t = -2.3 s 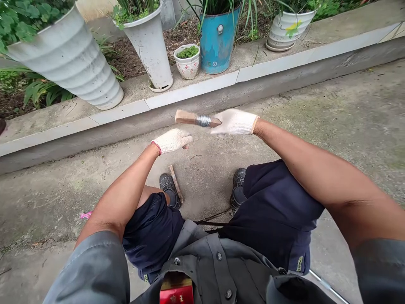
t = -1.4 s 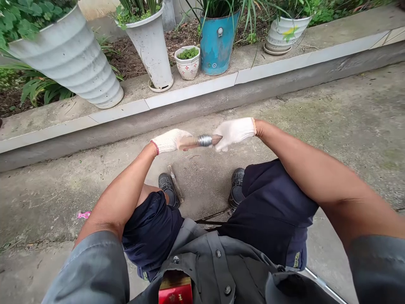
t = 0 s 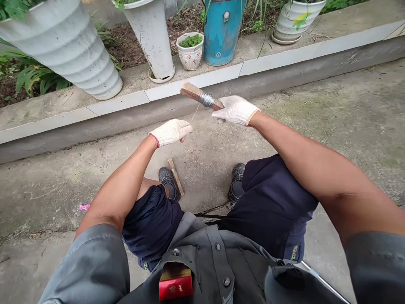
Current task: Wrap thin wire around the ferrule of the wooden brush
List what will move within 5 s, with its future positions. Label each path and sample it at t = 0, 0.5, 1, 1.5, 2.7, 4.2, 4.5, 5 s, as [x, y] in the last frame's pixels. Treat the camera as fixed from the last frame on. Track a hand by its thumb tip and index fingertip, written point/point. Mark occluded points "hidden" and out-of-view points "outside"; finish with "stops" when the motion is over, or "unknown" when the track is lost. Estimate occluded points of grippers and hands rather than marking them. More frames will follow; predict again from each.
wooden brush with wire coil: [206, 100] [203, 146] [209, 91] [212, 135] [204, 135] [198, 133] [206, 92] [208, 147]
thin silver wire: [194, 115] [194, 137] [195, 108] hidden hidden hidden [197, 110] [196, 109]
right hand: [215, 116]/[218, 117] [224, 149]/[223, 145] [209, 112]/[207, 111] [232, 137]/[231, 135] [219, 139]/[222, 135] [212, 143]/[217, 139] [215, 109]/[219, 110] [219, 138]/[224, 135]

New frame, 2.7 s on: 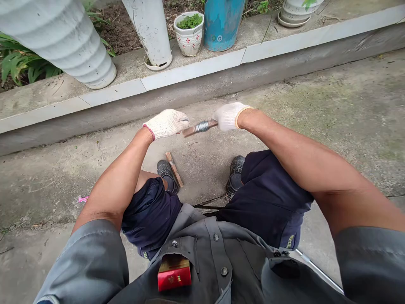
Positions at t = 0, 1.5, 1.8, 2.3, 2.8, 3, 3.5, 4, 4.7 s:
wooden brush with wire coil: [202, 127] [197, 125] [206, 80] [207, 139] [210, 74] [225, 67] [202, 145] [207, 92] [203, 98]
thin silver wire: hidden hidden [196, 100] [195, 98] [193, 97] [199, 93] [196, 101] [193, 109] [190, 108]
left hand: [187, 124]/[184, 132] [183, 118]/[180, 125] [191, 119]/[188, 130] [184, 121]/[184, 126] [187, 118]/[186, 125] [183, 116]/[183, 122] [179, 116]/[178, 123] [187, 126]/[181, 134] [188, 121]/[186, 131]
right hand: [218, 131]/[222, 127] [211, 135]/[216, 131] [214, 99]/[219, 100] [218, 129]/[224, 127] [211, 100]/[213, 97] [225, 91]/[230, 93] [220, 149]/[224, 146] [220, 105]/[225, 103] [212, 120]/[214, 117]

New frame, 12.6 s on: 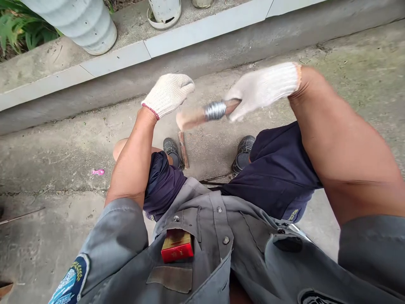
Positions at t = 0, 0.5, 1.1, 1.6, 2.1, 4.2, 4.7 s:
wooden brush with wire coil: [215, 111] [235, 37] [207, 129] [225, 52] [213, 95] [219, 57] [226, 70]
left hand: [192, 87]/[194, 95] [200, 95]/[200, 103] [191, 89]/[191, 102] [202, 94]/[199, 107] [197, 97]/[193, 103] unknown
right hand: [230, 121]/[234, 115] [243, 61]/[252, 58] [226, 134]/[231, 129] [240, 71]/[246, 69] [228, 113]/[232, 109] [231, 91]/[232, 90] [250, 86]/[251, 79]

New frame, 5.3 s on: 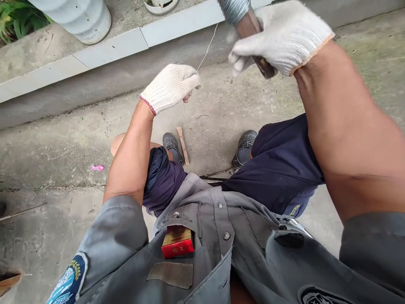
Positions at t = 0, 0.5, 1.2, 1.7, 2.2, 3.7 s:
wooden brush with wire coil: [226, 73] [225, 83] [234, 11] [218, 109] [224, 18] hidden
left hand: [202, 81]/[200, 93] [189, 73]/[191, 84] [200, 81]/[197, 92] [191, 77]/[193, 88] [196, 82]/[197, 91] [197, 76]/[201, 83]

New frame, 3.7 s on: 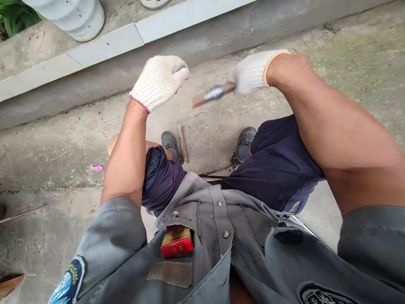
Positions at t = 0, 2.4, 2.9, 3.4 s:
wooden brush with wire coil: hidden [222, 71] [218, 84] [214, 95]
left hand: [193, 73]/[198, 80] [207, 88]/[205, 94] [204, 82]/[203, 94] [195, 75]/[194, 85]

